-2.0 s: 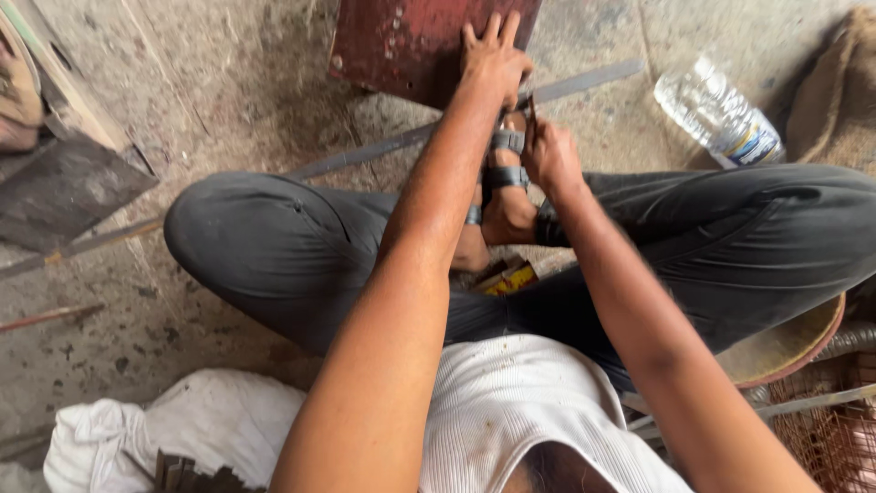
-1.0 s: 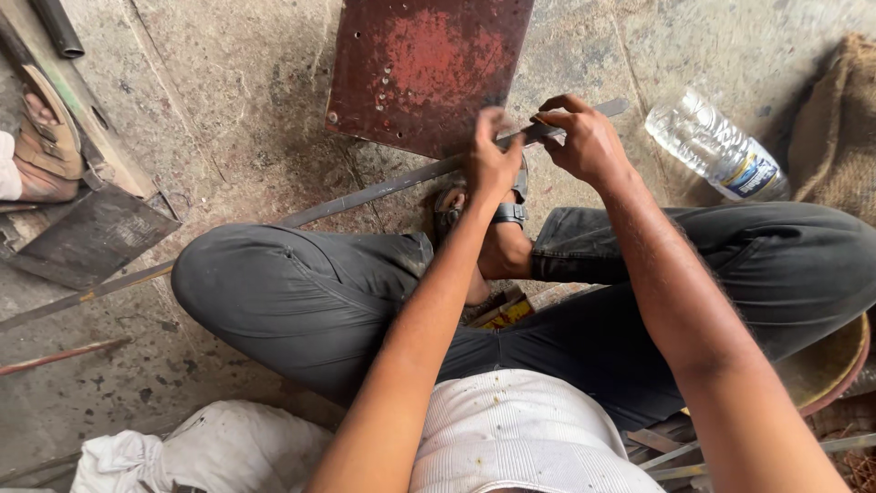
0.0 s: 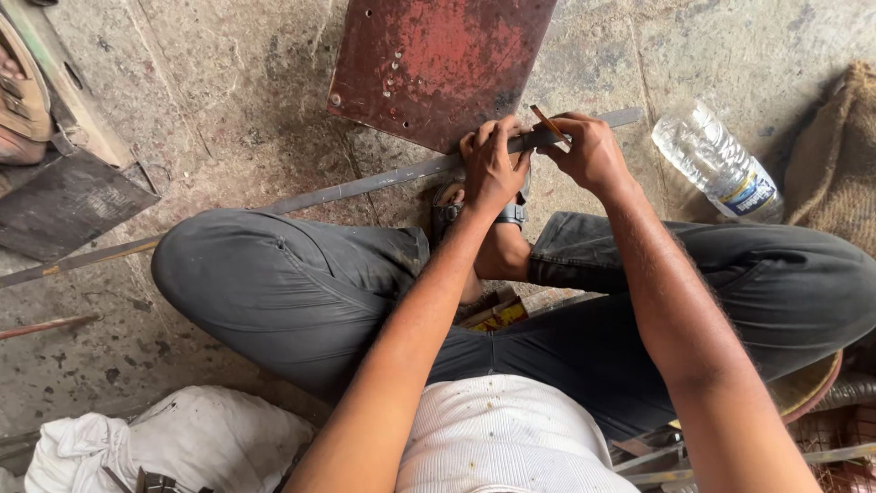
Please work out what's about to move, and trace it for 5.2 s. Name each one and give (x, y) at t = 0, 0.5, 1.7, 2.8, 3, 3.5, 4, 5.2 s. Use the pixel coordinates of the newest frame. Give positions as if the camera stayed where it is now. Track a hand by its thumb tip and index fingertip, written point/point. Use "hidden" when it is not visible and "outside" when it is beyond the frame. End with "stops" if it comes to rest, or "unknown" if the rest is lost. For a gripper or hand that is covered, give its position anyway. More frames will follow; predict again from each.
long flat grey metal strip: (333, 192) (329, 190) (341, 183) (347, 174) (343, 176) (332, 183) (338, 187) (340, 186)
small orange marking blade: (550, 125) (551, 124) (556, 127) (557, 126) (602, 176) (597, 109) (585, 116) (596, 116)
short dark metal piece: (534, 138) (531, 138) (538, 131) hidden hidden (547, 109) (562, 114) (569, 127)
left hand: (531, 152)/(516, 118) (529, 152)/(518, 127) (535, 131)/(515, 109) (526, 126)/(523, 112) (524, 125)/(520, 107) (549, 115)/(544, 111) (563, 115)/(564, 104) (562, 120)/(565, 110)
right hand: (543, 150)/(539, 127) (542, 147)/(541, 127) (567, 135)/(574, 139) (579, 142)/(579, 142) (616, 168)/(616, 175) (567, 138)/(588, 109) (574, 134)/(582, 109) (579, 133)/(585, 115)

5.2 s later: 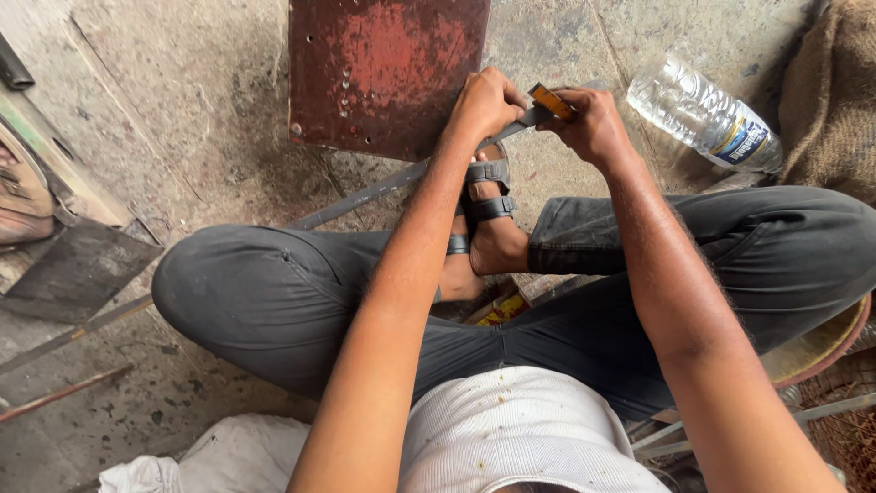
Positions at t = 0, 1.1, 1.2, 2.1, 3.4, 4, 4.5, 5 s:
small orange marking blade: (553, 101) (611, 63) (630, 57) (573, 122) (581, 76) (568, 85) (569, 79) (571, 78)
short dark metal piece: (530, 116) hidden hidden hidden (562, 92) stops
left hand: (522, 111)/(523, 100) (526, 102)/(527, 92) (524, 100)/(528, 93) (530, 103)/(527, 99) (570, 94)/(561, 93) (553, 113)/(549, 60) stops
right hand: (540, 121)/(541, 102) (590, 79)/(590, 72) (617, 74)/(601, 89) (575, 149)/(575, 148) (569, 110)/(580, 72) (570, 111)/(566, 81) (567, 103)/(567, 77) (569, 103)/(568, 78)

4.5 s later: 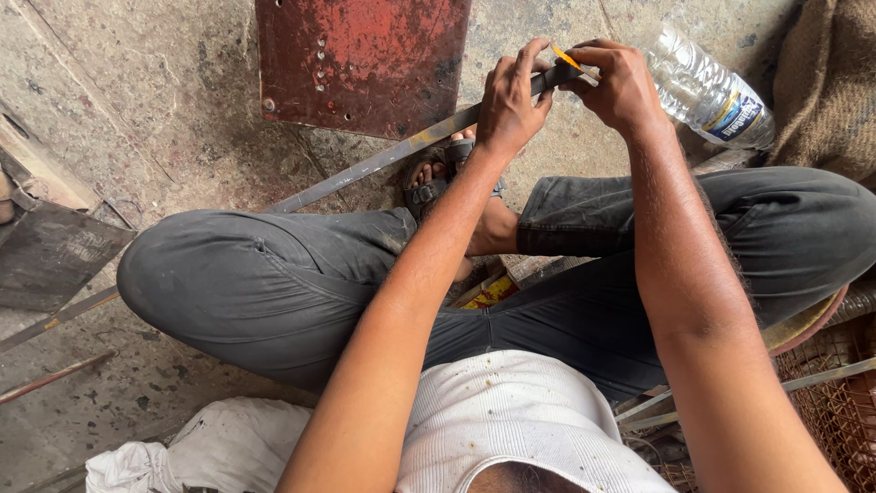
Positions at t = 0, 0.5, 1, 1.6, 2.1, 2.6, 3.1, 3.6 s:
small orange marking blade: (567, 58) (569, 57) (574, 58) (580, 60) (654, 108) (578, 47) (581, 58) (614, 101)
short dark metal piece: (552, 78) (556, 75) (568, 69) (571, 68) (568, 56) (569, 64) (569, 62) (540, 64)
left hand: (548, 92)/(542, 42) (555, 91)/(541, 42) (558, 77)/(557, 61) (551, 72)/(558, 66) (552, 66)/(549, 72) (557, 71)/(555, 73) (552, 72)/(555, 64) (526, 51)/(530, 45)
right hand: (564, 84)/(565, 56) (566, 84)/(566, 56) (664, 19)/(652, 13) (603, 70)/(598, 73) (651, 106)/(657, 107) (602, 66)/(597, 66) (607, 77)/(610, 80) (630, 122)/(628, 119)

